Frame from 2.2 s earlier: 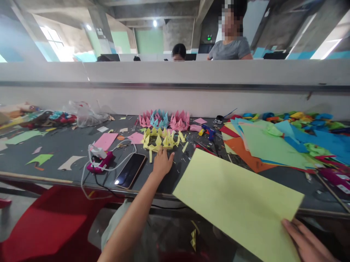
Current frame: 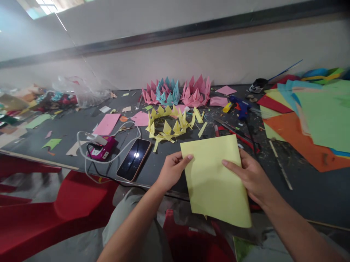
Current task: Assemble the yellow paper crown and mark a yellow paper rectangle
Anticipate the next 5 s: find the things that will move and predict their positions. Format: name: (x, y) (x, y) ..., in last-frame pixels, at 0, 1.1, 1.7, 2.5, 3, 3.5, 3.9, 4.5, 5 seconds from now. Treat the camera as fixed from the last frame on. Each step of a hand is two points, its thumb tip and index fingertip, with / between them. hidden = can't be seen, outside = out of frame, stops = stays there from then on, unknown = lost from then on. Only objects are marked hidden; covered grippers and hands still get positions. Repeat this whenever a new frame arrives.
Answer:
yellow paper sheet: (216, 180) (204, 166) (211, 225) (243, 244) (192, 177) (207, 157) (208, 171) (198, 159) (204, 158)
left hand: (195, 155)/(195, 161) (176, 146)/(173, 141) (205, 192)/(206, 195) (223, 211)/(212, 205) (184, 164)/(177, 174) (183, 153)/(179, 142) (208, 178)/(202, 156) (163, 151)/(162, 148) (165, 148)/(165, 146)
right hand: (221, 160)/(221, 150) (226, 161)/(226, 166) (210, 196)/(215, 202) (221, 199)/(231, 202) (248, 172)/(260, 183) (230, 164)/(229, 171) (217, 175)/(213, 171) (248, 150)/(244, 148) (255, 146)/(252, 146)

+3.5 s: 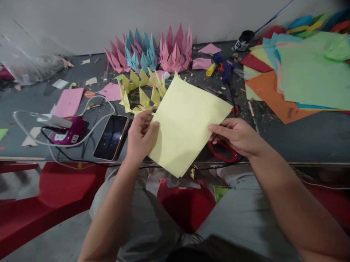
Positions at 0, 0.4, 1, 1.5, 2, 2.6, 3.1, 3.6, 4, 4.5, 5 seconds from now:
yellow paper sheet: (186, 125) (186, 138) (177, 128) (183, 126) (178, 116) (177, 120) (178, 123) (187, 98) (183, 106) (180, 106) (176, 114)
left hand: (160, 124)/(156, 113) (187, 144)/(180, 125) (136, 125)/(137, 123) (139, 121)/(140, 119) (130, 117)/(129, 113) (134, 121)/(136, 117) (134, 122)/(135, 118) (138, 122)/(139, 119) (140, 120)/(139, 113) (138, 119)/(126, 109) (132, 119)/(133, 121)
right hand: (207, 127)/(207, 135) (193, 138)/(191, 137) (225, 111)/(221, 111) (232, 105)/(229, 107) (226, 119)/(224, 114) (236, 121)/(233, 115) (238, 126)/(236, 124) (246, 100)/(250, 110) (238, 103)/(240, 110) (231, 109)/(243, 115) (226, 110)/(224, 109)

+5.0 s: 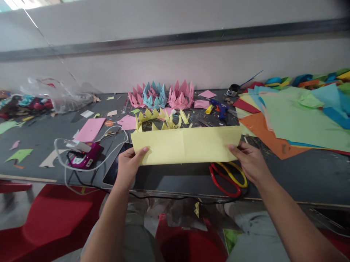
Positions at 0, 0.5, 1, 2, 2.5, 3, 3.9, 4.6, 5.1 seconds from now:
yellow paper sheet: (185, 146) (187, 146) (188, 147) (189, 148) (192, 149) (192, 148) (186, 148) (185, 148) (165, 165)
left hand: (149, 148)/(147, 149) (150, 150)/(147, 158) (150, 151)/(148, 159) (151, 152)/(147, 162) (152, 152)/(148, 162) (153, 153)/(150, 159) (151, 151)/(148, 153) (151, 152)/(147, 155) (136, 179)/(130, 189)
right hand: (228, 145)/(226, 144) (230, 144)/(228, 147) (229, 144)/(227, 145) (230, 145)/(229, 146) (230, 146)/(230, 147) (229, 146)/(229, 147) (230, 144)/(227, 147) (228, 145)/(225, 148) (197, 147)/(200, 152)

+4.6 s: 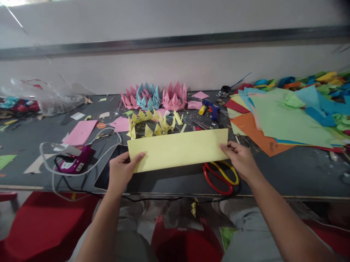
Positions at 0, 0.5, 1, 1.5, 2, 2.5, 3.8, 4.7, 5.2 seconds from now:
yellow paper sheet: (178, 149) (159, 166) (165, 163) (163, 165) (163, 165) (161, 166) (169, 164) (173, 161) (172, 161)
scissors with red and yellow handles: (219, 174) (219, 174) (219, 174) (219, 174) (219, 174) (217, 180) (230, 166) stops
left hand: (144, 154)/(141, 157) (130, 182)/(123, 193) (147, 176)/(151, 175) (171, 182)/(156, 167) (170, 184)/(157, 167) (170, 183)/(156, 167) (172, 190)/(173, 178) (135, 198)/(141, 191) (196, 192)/(187, 172)
right hand: (219, 145)/(217, 148) (191, 148)/(194, 153) (190, 149)/(191, 152) (180, 162)/(176, 159) (185, 171)/(185, 171) (203, 165)/(198, 159) (194, 171)/(190, 166) stops

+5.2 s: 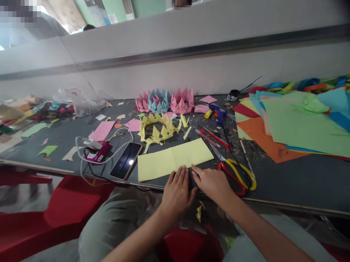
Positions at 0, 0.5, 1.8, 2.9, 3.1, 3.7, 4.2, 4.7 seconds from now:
yellow paper sheet: (175, 159) (176, 159) (175, 160) (169, 174) (172, 184) (179, 188) (182, 176) (179, 186)
left hand: (194, 188)/(188, 170) (155, 193)/(161, 180) (175, 199)/(179, 197) (169, 160)/(162, 166) (174, 167)/(171, 173) (188, 173)/(179, 176) (179, 161)/(171, 164) (165, 155)/(166, 160)
right hand: (195, 172)/(192, 166) (196, 172)/(192, 166) (195, 172)/(192, 167) (193, 165)/(191, 167) (188, 165)/(186, 165) (184, 165)/(179, 159) (204, 157)/(200, 155) (237, 189)/(236, 200)

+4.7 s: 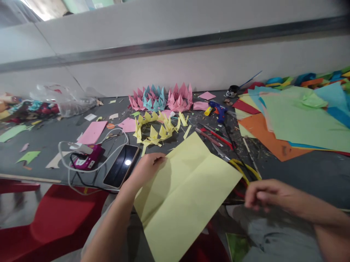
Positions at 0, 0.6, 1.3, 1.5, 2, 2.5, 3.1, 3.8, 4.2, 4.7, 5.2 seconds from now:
yellow paper sheet: (183, 193) (195, 212) (184, 170) (183, 154) (183, 155) (184, 153) (189, 154) (192, 143) (193, 148) (191, 148) (196, 138)
left hand: (166, 159)/(167, 164) (189, 169)/(189, 172) (171, 147)/(166, 153) (163, 139)/(160, 144) (158, 137)/(151, 136) (163, 144)/(162, 140) (163, 153)/(160, 141) (159, 150)/(161, 152) (173, 158)/(168, 141) (178, 162)/(182, 158) (159, 147)/(157, 146)
right hand: (250, 196)/(248, 207) (199, 169)/(194, 166) (214, 156)/(223, 136) (209, 160)/(221, 139) (206, 159)/(207, 144) (215, 157)/(212, 149) (222, 159)/(218, 148) (236, 152)/(231, 153) (227, 153)/(225, 156) (222, 159)/(222, 157) (214, 156)/(217, 138)

